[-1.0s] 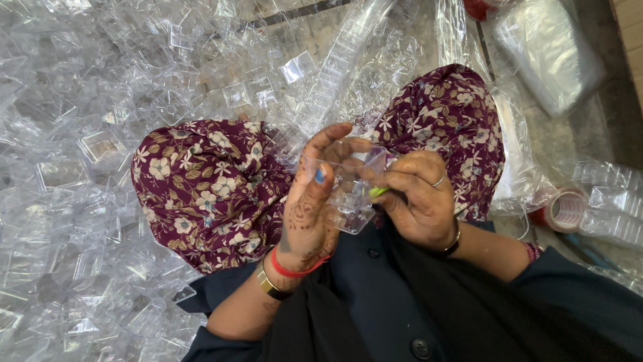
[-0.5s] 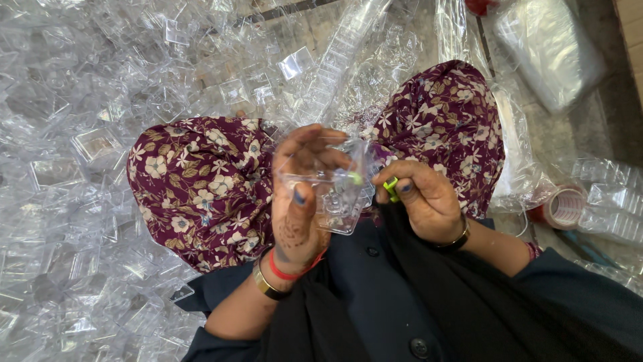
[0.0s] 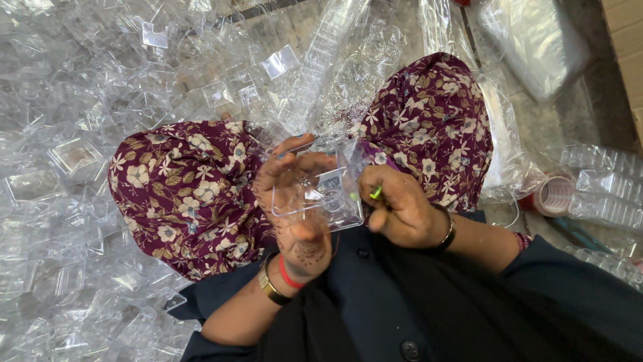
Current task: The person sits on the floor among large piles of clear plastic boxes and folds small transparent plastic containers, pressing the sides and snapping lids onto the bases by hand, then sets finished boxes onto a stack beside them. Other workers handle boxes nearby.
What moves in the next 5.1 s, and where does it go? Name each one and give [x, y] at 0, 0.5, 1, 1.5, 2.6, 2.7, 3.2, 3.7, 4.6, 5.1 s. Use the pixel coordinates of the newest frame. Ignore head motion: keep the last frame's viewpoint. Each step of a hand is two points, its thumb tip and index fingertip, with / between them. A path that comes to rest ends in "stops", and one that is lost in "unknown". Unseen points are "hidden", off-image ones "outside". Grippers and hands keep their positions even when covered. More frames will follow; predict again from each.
clear square plastic container: [320, 188] [325, 195] [372, 178] [371, 183] [361, 164] [364, 164] [370, 110] [275, 101] [247, 130] [250, 99]
neon green utility knife: [376, 192] [370, 213] [403, 176] [407, 177] [402, 170] [397, 172] [393, 155] [367, 133] [332, 155] [346, 139]
left hand: [306, 239]/[287, 157] [331, 255]/[301, 178] [347, 211]/[323, 166] [353, 220]/[327, 150] [358, 208]/[310, 152] [359, 208]/[311, 146] [301, 82]/[348, 31] [214, 80]/[249, 47] [242, 175]/[223, 117] [191, 99]/[237, 33]
right hand: [373, 224]/[367, 197] [358, 228]/[351, 205] [385, 185]/[377, 166] [387, 194]/[375, 182] [381, 198]/[369, 164] [381, 205]/[367, 166] [396, 145]/[357, 118] [367, 137]/[353, 125] [314, 173]/[315, 146] [336, 136]/[335, 126]

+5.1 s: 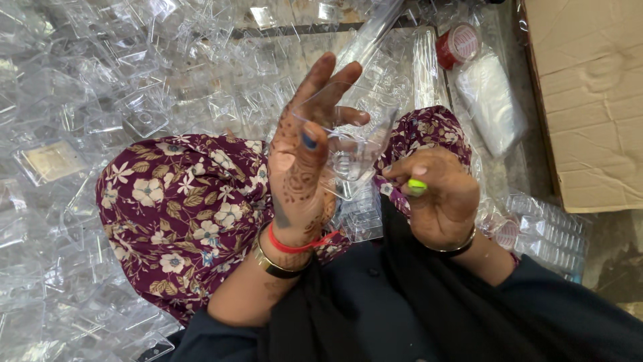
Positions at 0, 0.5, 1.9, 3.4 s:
clear square plastic container: [348, 139] [374, 154] [374, 154] [375, 145]
neon green utility knife: [416, 185] [393, 186] [399, 174] [399, 161]
left hand: [311, 135]/[328, 71] [350, 147]/[359, 86] [353, 131]/[364, 98] [338, 119]/[358, 105]
right hand: [403, 180]/[408, 171] [391, 190]/[384, 161] [397, 179]/[403, 161] [401, 162]/[409, 153]

